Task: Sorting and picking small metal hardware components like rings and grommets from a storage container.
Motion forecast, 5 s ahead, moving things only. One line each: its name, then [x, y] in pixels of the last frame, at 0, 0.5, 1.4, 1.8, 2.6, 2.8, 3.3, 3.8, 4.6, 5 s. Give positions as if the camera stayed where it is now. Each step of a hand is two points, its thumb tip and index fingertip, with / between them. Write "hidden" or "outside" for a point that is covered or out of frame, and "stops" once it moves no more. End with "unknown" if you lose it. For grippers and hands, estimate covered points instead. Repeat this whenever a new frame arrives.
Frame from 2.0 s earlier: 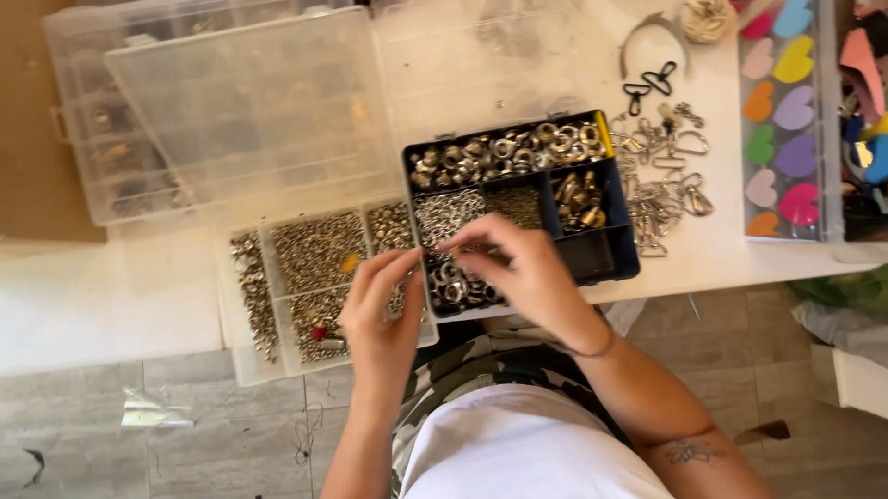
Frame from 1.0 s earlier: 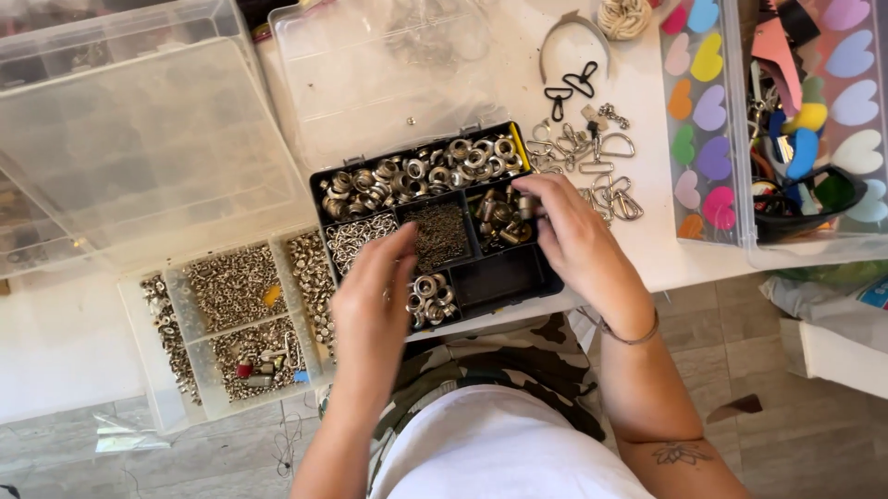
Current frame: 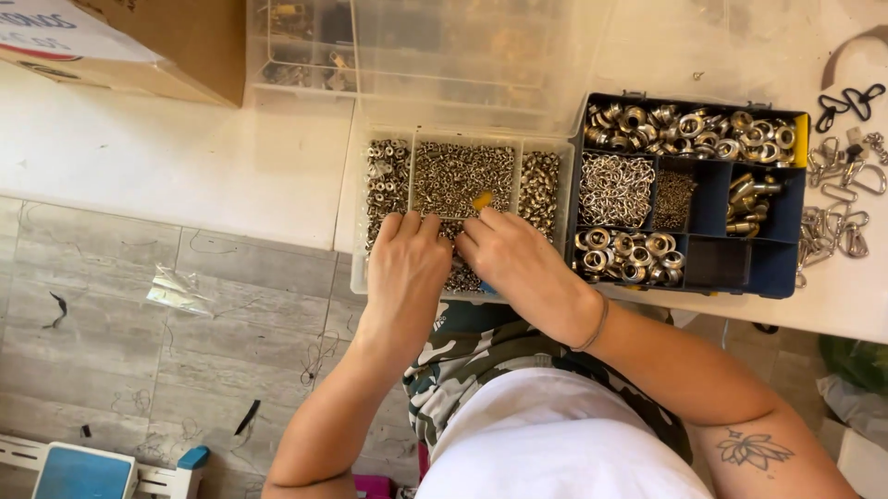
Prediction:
red-capped metal die: hidden hidden [424, 244] [432, 237] [391, 232] [440, 235] [440, 233] [573, 239] [808, 212] [785, 212]
silver metal slider buckles: hidden hidden hidden [476, 242] [468, 239] [466, 239] [486, 237] [612, 253] [887, 177] hidden
left hand: [424, 256]/[433, 256] [429, 254]/[434, 249] [408, 244]/[413, 240] [437, 246]/[420, 239] [377, 232]/[410, 250] [428, 233]/[452, 245] [427, 236]/[446, 238] [583, 253]/[577, 223] [829, 218]/[838, 200] [804, 217]/[813, 197]
right hand: [468, 247]/[471, 251] [475, 251]/[483, 258] [448, 264]/[446, 259] [486, 241]/[472, 230] [464, 242]/[468, 250] [474, 243]/[469, 241] [501, 235]/[494, 235] [649, 235]/[637, 225] outside outside

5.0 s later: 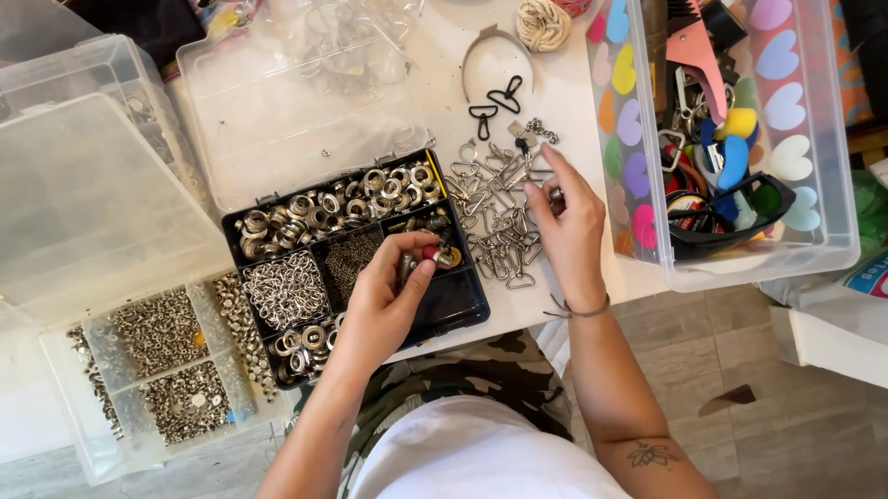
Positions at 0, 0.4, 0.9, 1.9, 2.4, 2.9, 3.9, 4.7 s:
red-capped metal die: [433, 254] [401, 267] [430, 263] stops
cylindrical metal die: [556, 200] [449, 255] hidden hidden hidden hidden hidden hidden
left hand: [425, 265]/[433, 239] [393, 279]/[400, 252] [399, 261]/[408, 225] [238, 431]/[245, 411] [103, 451]/[92, 444] [97, 455]/[89, 437] [150, 387]/[140, 391] [136, 409]/[136, 406]
right hand: [528, 184]/[539, 152] [516, 217]/[431, 217] [463, 254]/[437, 199] [256, 334]/[242, 327] [169, 387]/[165, 396] [179, 414]/[177, 408] [189, 405]/[171, 397] [202, 335]/[184, 322]

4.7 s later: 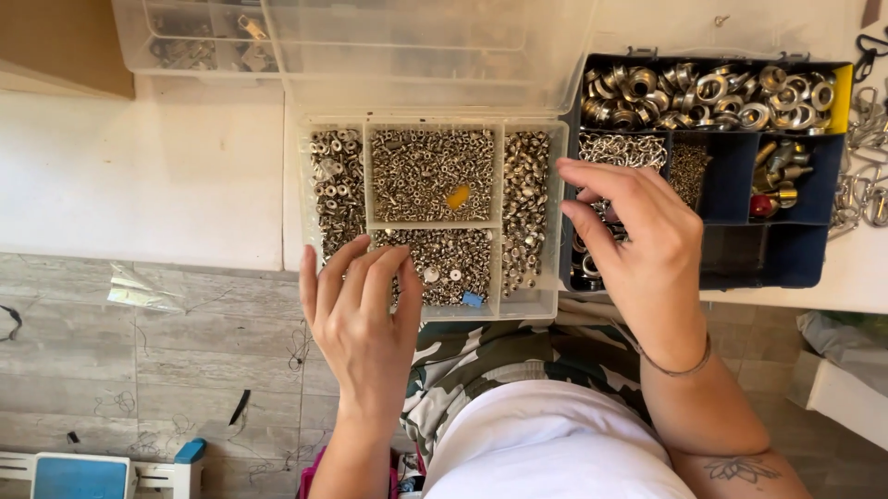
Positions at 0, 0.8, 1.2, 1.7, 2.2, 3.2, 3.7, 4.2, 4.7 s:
left hand: [406, 258]/[409, 254] [402, 267]/[415, 258] [408, 262]/[414, 260] [413, 261]/[415, 260] [510, 266]/[526, 270] [500, 308]/[486, 307] [414, 282]/[409, 282] [419, 275]/[416, 275] [419, 275]/[415, 274]
right hand: [562, 197]/[565, 174] [547, 234]/[547, 215] [538, 243]/[533, 246] [531, 241]/[524, 248] [564, 214]/[562, 225] [470, 198]/[481, 179] [484, 257]/[511, 222] [472, 294]/[476, 247] [437, 173]/[426, 173]

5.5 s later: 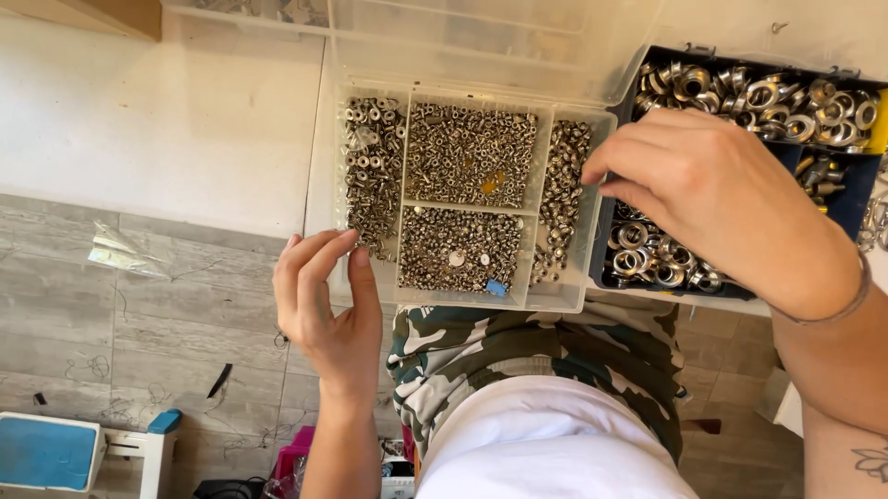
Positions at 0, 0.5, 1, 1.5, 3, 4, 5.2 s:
left hand: [353, 247]/[352, 240] [389, 244]/[390, 236] [390, 243]/[395, 233] [391, 246]/[398, 234] [373, 240]/[361, 225] [326, 158]/[336, 127] [324, 162]/[334, 130]
right hand: [599, 196]/[595, 176] [492, 167]/[433, 134] [445, 143]/[447, 149] [473, 154]/[453, 149] [797, 222]/[836, 177] [417, 255]/[427, 164] [519, 159]/[518, 154]

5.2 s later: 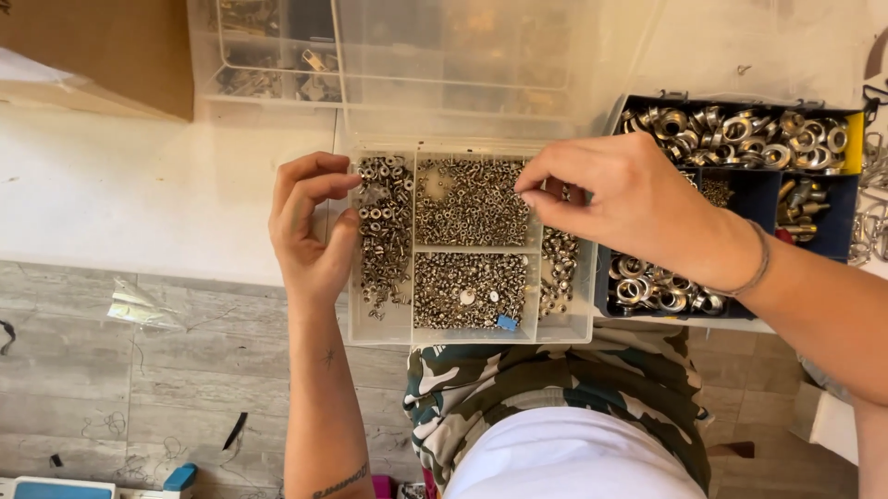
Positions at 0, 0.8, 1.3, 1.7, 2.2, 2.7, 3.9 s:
right hand: [526, 198]/[525, 193] [519, 258]/[512, 211] [567, 177]/[551, 182] [546, 166]/[527, 191] [511, 177]/[480, 181] [514, 174]/[498, 193] [517, 192]/[499, 194]

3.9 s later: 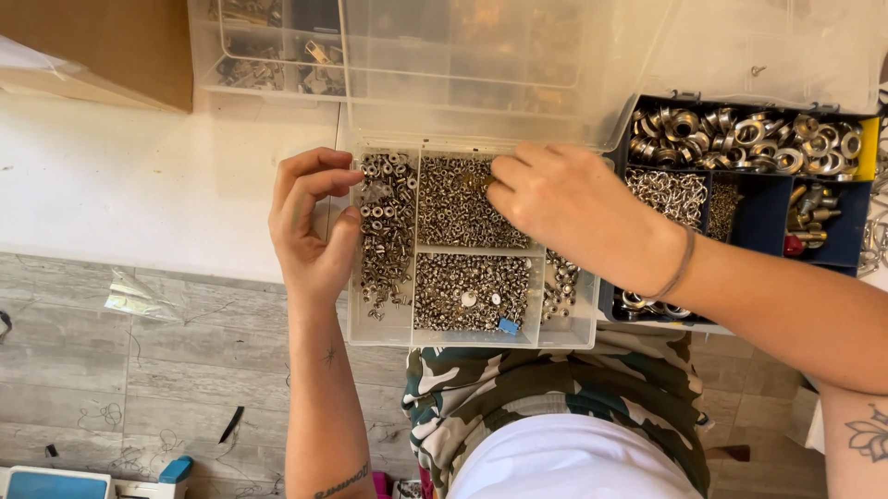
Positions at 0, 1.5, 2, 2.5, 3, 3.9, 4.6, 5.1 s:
dark metal cone spike: hidden hidden [511, 210] [630, 222] [830, 237] hidden hidden hidden
left hand: [348, 211]/[359, 183] [349, 215]/[360, 184] [351, 208]/[362, 182] [355, 200]/[361, 180] [333, 223]/[334, 181] [321, 226]/[317, 181] [347, 210]/[354, 180] [346, 213]/[357, 182]
right hand: [523, 194]/[505, 196] [523, 198]/[518, 203] [522, 223]/[519, 210] [642, 236]/[617, 237] [836, 246]/[850, 238] [882, 259]/outside [599, 218]/[565, 210] [526, 174]/[531, 205]

